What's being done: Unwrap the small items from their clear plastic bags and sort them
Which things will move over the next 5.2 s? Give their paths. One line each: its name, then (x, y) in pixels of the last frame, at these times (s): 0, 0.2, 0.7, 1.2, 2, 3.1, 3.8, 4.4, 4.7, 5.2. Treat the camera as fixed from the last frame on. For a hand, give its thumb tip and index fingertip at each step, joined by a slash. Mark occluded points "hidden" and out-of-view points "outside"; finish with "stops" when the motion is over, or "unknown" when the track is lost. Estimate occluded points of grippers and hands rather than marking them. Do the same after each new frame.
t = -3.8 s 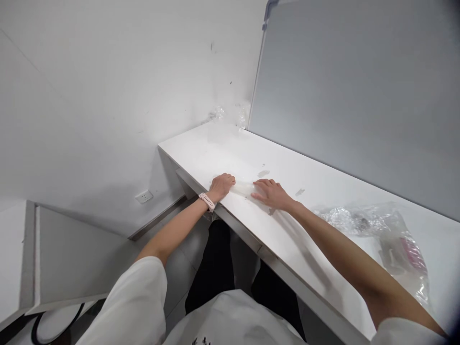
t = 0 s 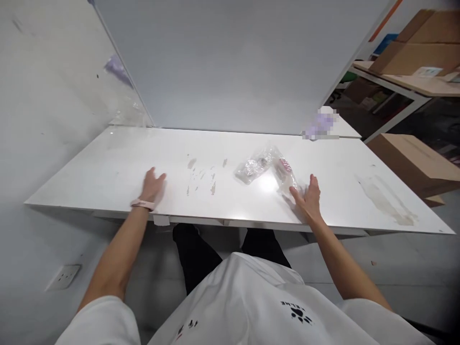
large clear plastic wrap: (255, 166) (255, 166) (263, 172) (240, 177) (249, 184) (258, 178) (257, 180) (260, 183) (243, 188) (245, 192)
small packet of silvery items: hidden hidden hidden (263, 178) (269, 187) (262, 191) (262, 191) (262, 191) (259, 192) (262, 187)
left hand: (171, 170)/(162, 163) (244, 173)/(234, 155) (246, 182)/(248, 173) (215, 169)/(207, 162) (239, 191)/(241, 175) (249, 188)/(252, 169) (230, 175)/(239, 176) (247, 190)/(251, 195) (210, 198)/(220, 199) (247, 184)/(251, 169)
right hand: (291, 189)/(311, 174) (279, 184)/(292, 167) (285, 170)/(283, 161) (269, 179)/(268, 182) (265, 194)/(267, 177) (268, 164)/(268, 168) (299, 152)/(303, 146) (266, 172)/(264, 172) (260, 205)/(252, 193) (263, 195)/(255, 185)

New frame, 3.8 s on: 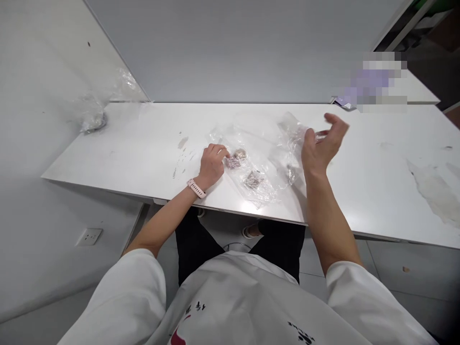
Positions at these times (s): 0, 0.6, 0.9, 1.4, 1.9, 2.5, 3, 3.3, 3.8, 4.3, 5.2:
large clear plastic wrap: (250, 165) (251, 168) (229, 174) (232, 179) (232, 179) (232, 179) (232, 179) (232, 179) (229, 165) (191, 142) (173, 141)
small packet of gold and pink items: (235, 158) (236, 158) (236, 158) (242, 156) (240, 155) (250, 149) (281, 151) (282, 153) (335, 138) (360, 147) hidden
small packet of silvery items: (253, 179) (253, 179) (250, 180) (257, 173) (267, 169) (264, 151) (283, 149) (302, 140) (337, 125) (364, 134) hidden
left hand: (217, 158)/(229, 159) (232, 177)/(238, 183) (184, 185)/(198, 186) (238, 169)/(247, 151) (232, 154)/(237, 154) (244, 154)/(249, 155) (275, 154)/(288, 139) (281, 159)/(289, 123) (252, 197)/(256, 176) (192, 149)/(191, 143) (260, 143)/(267, 137)
right hand: (312, 126)/(320, 117) (261, 154)/(259, 155) (246, 196)/(241, 181) (254, 184)/(246, 171) (266, 175)/(260, 163) (265, 148)/(269, 144) (283, 133)/(273, 139) (282, 131)/(268, 133) (348, 115)/(341, 114) (378, 126)/(371, 129) unknown

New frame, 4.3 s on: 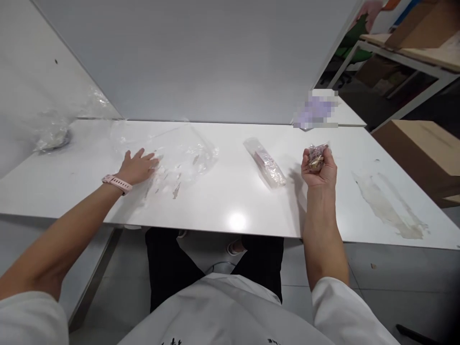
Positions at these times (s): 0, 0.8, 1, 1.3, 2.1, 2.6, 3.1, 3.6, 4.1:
large clear plastic wrap: (167, 161) (147, 162) stops
clear plastic wrap of the red pack: (265, 163) (265, 163) (265, 163) (265, 163) (237, 168) (239, 169) (243, 177) (235, 176) (238, 175)
small red and white pack: (264, 162) (264, 162) (264, 162) (264, 162) (238, 168) (240, 166) (256, 165) (244, 171) (251, 174)
left hand: (167, 168)/(167, 162) (234, 161)/(240, 155) (234, 162)/(240, 155) (234, 163)/(240, 156) (236, 156)/(240, 158) (237, 162)/(237, 159) (238, 162)/(241, 156) (233, 153)/(237, 156) (226, 145)/(232, 150)

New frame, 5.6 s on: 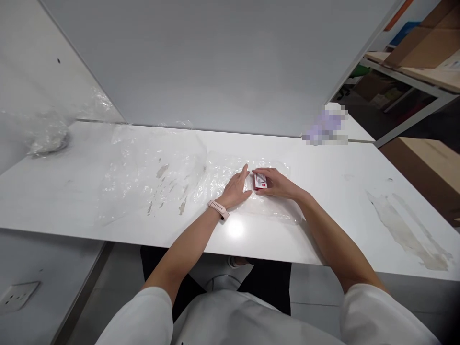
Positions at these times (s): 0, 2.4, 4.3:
clear plastic wrap of the red pack: (248, 190) (273, 214) (84, 195)
plastic-wrapped pale green packet: (49, 141) (49, 141) (31, 146)
left hand: (250, 191)/(248, 163) (252, 211)/(262, 185) (42, 157)/(23, 143)

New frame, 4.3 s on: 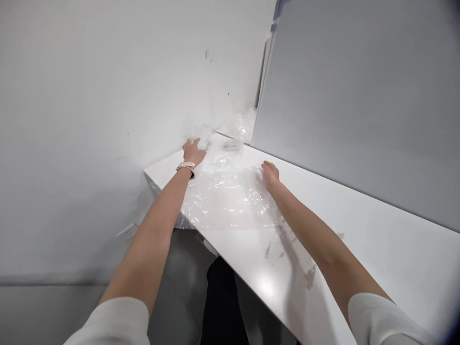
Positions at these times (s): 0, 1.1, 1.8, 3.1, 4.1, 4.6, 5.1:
large clear plastic wrap: (223, 195) (223, 195) (223, 195) (224, 209) (237, 219) (244, 217) (259, 226)
clear plastic wrap of the red pack: (230, 195) (230, 195) (230, 195) (228, 211) (241, 222) (246, 221) (261, 228)
plastic-wrapped pale green packet: (199, 142) (207, 117) outside outside stops
plastic-wrapped pinkish packet: (231, 147) (265, 167) outside hidden outside stops
left hand: (204, 153)/(199, 139) (211, 130)/(207, 115) (459, 336)/outside (202, 223)/(194, 229) (221, 241)/(239, 238) (217, 216)/(223, 202) (242, 210)/(242, 207)

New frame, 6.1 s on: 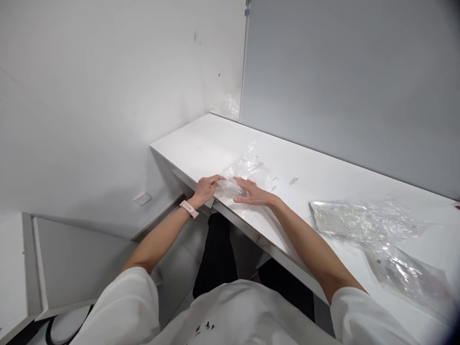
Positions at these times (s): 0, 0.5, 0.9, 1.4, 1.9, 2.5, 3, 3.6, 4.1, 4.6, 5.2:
large clear plastic wrap: (243, 177) (252, 174) (246, 174) (233, 181) (191, 169) (228, 102) stops
clear plastic wrap of the red pack: (243, 178) (254, 175) (249, 176) (234, 180) (186, 160) hidden hidden hidden hidden hidden hidden
plastic-wrapped pale green packet: (349, 219) (349, 219) (349, 219) (349, 219) (349, 219) (349, 219) (349, 219) (349, 219) (347, 198) (341, 192) (331, 215)
plastic-wrapped pinkish packet: (408, 274) (408, 274) (408, 274) (408, 274) (408, 274) (408, 274) (408, 274) (409, 275) (441, 244) (435, 240) (435, 240)
left hand: (218, 183)/(226, 181) (228, 162)/(223, 153) (248, 177)/(243, 176) (230, 176)/(228, 173) (212, 175)/(217, 174) (209, 177)/(217, 177) (211, 178)/(217, 177) (254, 192)/(254, 182) (335, 214)/(342, 195) (348, 220)/(353, 212) (334, 192)/(320, 201)
right hand: (230, 198)/(227, 182) (255, 175)/(255, 179) (243, 182)/(236, 187) (234, 182)/(234, 173) (194, 154)/(187, 155) (196, 127)/(191, 127) (317, 221)/(313, 209) (387, 287)/(424, 278) (390, 241)/(393, 230) (363, 197)/(350, 190) (366, 204)/(357, 207)

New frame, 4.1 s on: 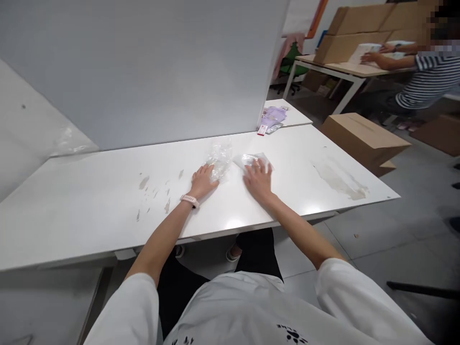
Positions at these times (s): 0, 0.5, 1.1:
plastic-wrapped pale green packet: (216, 167) (206, 168) (212, 186)
left hand: (218, 182)/(214, 167) (213, 184)/(214, 176) (201, 170)/(202, 181)
right hand: (244, 176)/(243, 169) (219, 162)/(214, 161) (218, 166)/(219, 170)

